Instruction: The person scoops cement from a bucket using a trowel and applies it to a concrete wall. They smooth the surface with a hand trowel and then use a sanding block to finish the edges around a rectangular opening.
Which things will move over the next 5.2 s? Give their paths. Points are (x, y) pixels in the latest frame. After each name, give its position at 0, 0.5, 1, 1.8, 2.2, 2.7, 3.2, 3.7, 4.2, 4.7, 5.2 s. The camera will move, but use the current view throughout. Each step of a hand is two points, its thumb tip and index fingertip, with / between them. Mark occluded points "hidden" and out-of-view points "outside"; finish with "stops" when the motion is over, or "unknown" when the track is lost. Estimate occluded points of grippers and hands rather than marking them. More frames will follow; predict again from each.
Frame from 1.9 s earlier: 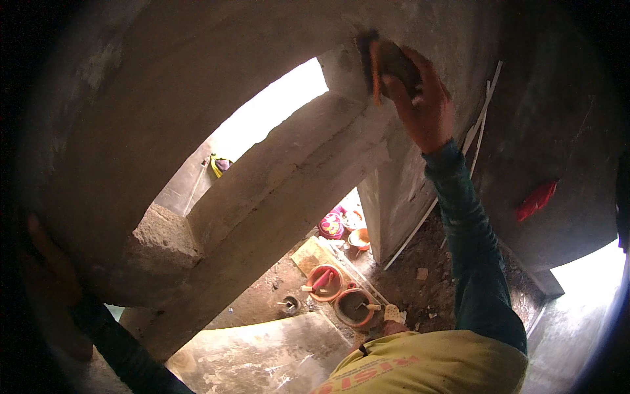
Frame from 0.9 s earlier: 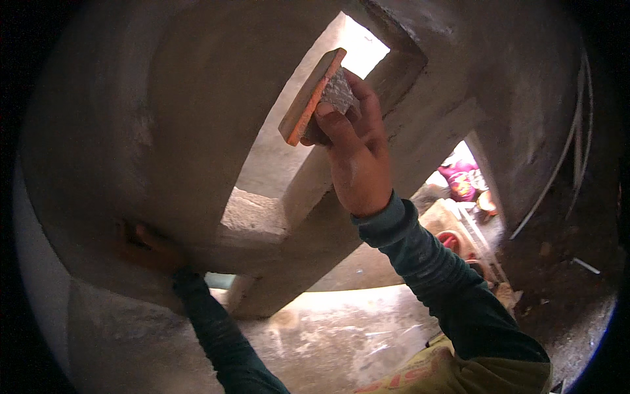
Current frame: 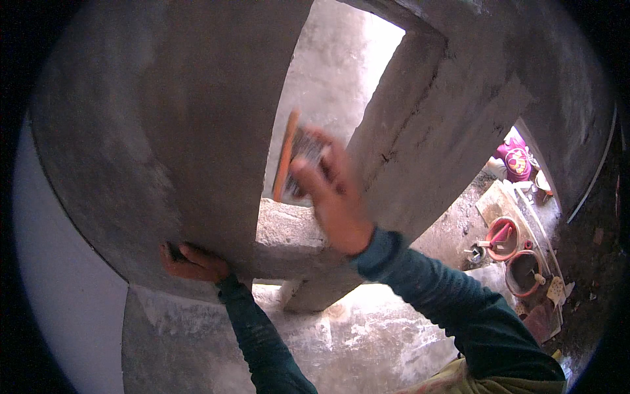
orange-edged sanding block (hand float): (296, 159) (285, 152) (290, 155) (329, 45) (306, 146) (279, 209) (275, 192) (273, 141) (291, 128) (292, 128) (283, 151)
left hand: (180, 246)/(165, 246) (182, 246)/(167, 246) (184, 246)/(167, 247) (184, 245)/(167, 246) (185, 245)/(169, 246) (181, 241)/(165, 240) (170, 235)/(156, 235) (175, 233)/(159, 234) stops
right hand: (299, 166)/(306, 135) (286, 144)/(293, 117) (290, 165)/(299, 136) (337, 51)/(345, 23) (306, 134)/(310, 112) (282, 206)/(285, 186) (279, 200)/(288, 165) (279, 146)/(296, 100) (288, 140)/(306, 91) (292, 136)/(302, 108) (286, 147)/(292, 125)

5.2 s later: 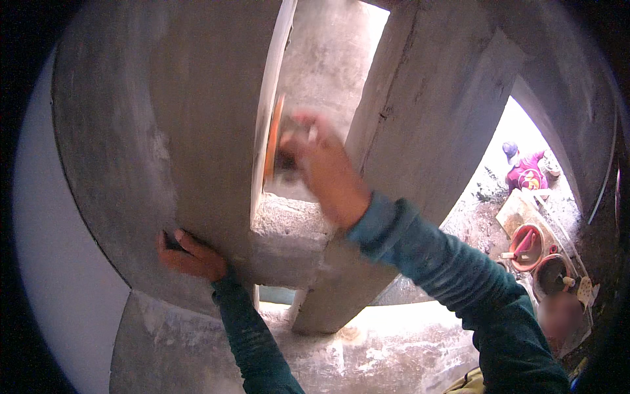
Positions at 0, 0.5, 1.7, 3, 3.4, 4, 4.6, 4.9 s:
orange-edged sanding block (hand float): (282, 141) (281, 128) (256, 121) (203, 77) (241, 129) (259, 88) outside outside
right hand: (283, 133)/(292, 117) (278, 118)/(277, 106) (272, 108)/(226, 122) (219, 81)/(175, 79) (257, 116)/(221, 124) (280, 68)/(243, 73) outside outside

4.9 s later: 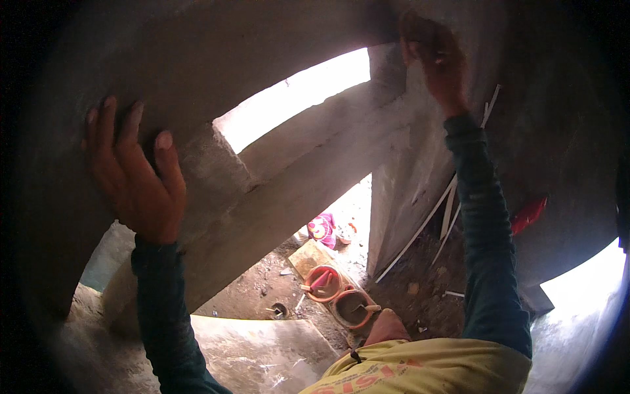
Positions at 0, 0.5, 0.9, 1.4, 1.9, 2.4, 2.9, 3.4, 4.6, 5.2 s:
orange-edged sanding block (hand float): (418, 37) (312, 44) (401, 35) (332, 44) (402, 40) (278, 211) (395, 310) (356, 324) (370, 259) (402, 104)
left hand: (161, 127)/(139, 100) (159, 131)/(138, 104) (155, 139)/(135, 112) (157, 139)/(138, 110) (160, 139)/(138, 113) (145, 143)/(125, 123) (307, 301)/(305, 284) (362, 364)/(351, 363) (343, 326)/(340, 320) (203, 106)/(180, 59)
right hand: (418, 44)/(429, 25) (315, 67)/(319, 53) (388, 35)/(397, 18) (331, 57)/(329, 44) (399, 30)/(392, 21) (299, 241)/(298, 201) (393, 307)/(397, 305) (356, 322)/(362, 319) (373, 261)/(367, 249) (407, 123)/(409, 89)

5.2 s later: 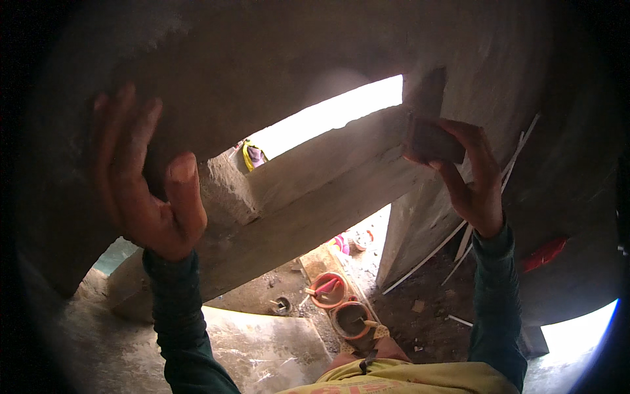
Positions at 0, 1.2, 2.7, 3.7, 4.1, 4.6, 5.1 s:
orange-edged sanding block (hand float): (433, 142) (457, 64) (378, 65) (334, 132) (352, 109) (403, 91) (304, 140)
left hand: (178, 155)/(150, 99) (172, 139)/(153, 81) (166, 131)/(156, 82) (168, 134)/(146, 95) (171, 134)/(147, 96) (179, 136)/(152, 93) (176, 132)/(154, 95)
right hand: (435, 166)/(443, 125) (464, 80)/(468, 54) (410, 80)/(403, 57) (332, 152)/(366, 122) (338, 136)/(374, 104) (400, 114)/(400, 87) (333, 169)/(320, 140)

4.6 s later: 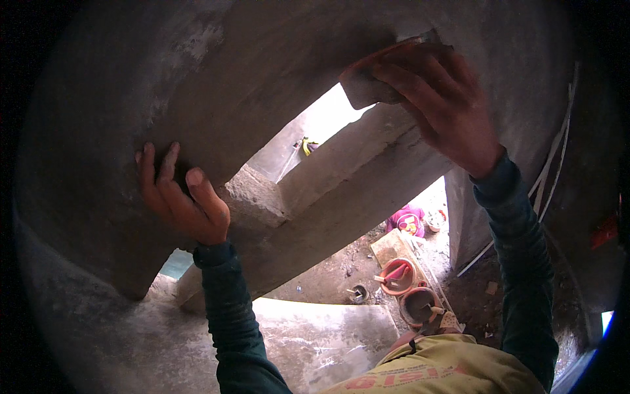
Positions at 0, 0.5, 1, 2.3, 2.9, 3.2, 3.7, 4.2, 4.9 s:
orange-edged sanding block (hand float): (389, 72) (312, 145) (370, 66) (375, 58) (321, 93) (417, 35) (332, 210) (321, 217) (327, 166)
left hand: (195, 174)/(170, 144) (192, 172)/(172, 145) (194, 172)/(173, 146) (193, 170)/(170, 144) (193, 168)/(171, 146) (194, 167)/(173, 150) (197, 165)/(184, 143) (195, 162)/(184, 140) (187, 172)/(170, 153)
right hand: (399, 96)/(377, 71) (350, 165)/(325, 143) (376, 88)/(387, 54) (379, 77)/(393, 47) (336, 113)/(342, 74) (408, 43)/(432, 23) (333, 221)/(335, 177) (334, 240)/(311, 220) (313, 198)/(346, 161)

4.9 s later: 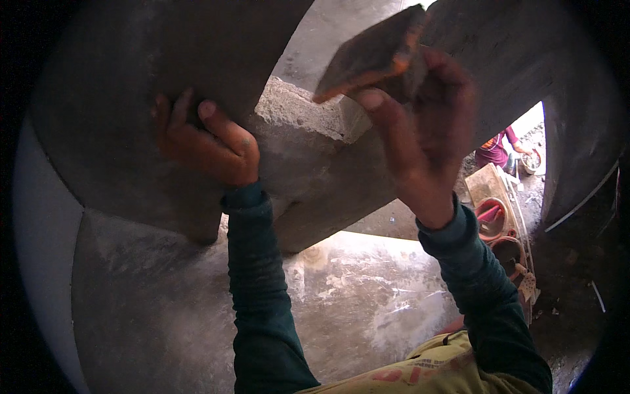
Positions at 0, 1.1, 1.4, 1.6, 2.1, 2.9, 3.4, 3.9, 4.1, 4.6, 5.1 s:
orange-edged sanding block (hand float): (376, 58) (303, 68) (309, 65) (310, 65) (323, 49) (336, 44) (321, 52) outside (322, 55) (327, 40) outside
left hand: (209, 104)/(192, 92) (215, 90)/(200, 74) (220, 89)/(204, 74) (221, 88)/(205, 73) (219, 86)/(205, 73) (220, 87)/(204, 75) (221, 85)/(204, 73) (219, 89)/(202, 77) (221, 89)/(203, 77) (220, 99)/(203, 89) (224, 92)/(200, 82)
right hand: (364, 104)/(404, 51) (304, 86)/(319, 57) (307, 80)/(323, 58) (311, 73)/(323, 52) (322, 71)/(352, 46) (332, 63)/(361, 39) (322, 53)/(335, 33) (362, 17)/outside (340, 55)/(332, 44) (355, 25)/(348, 9) outside

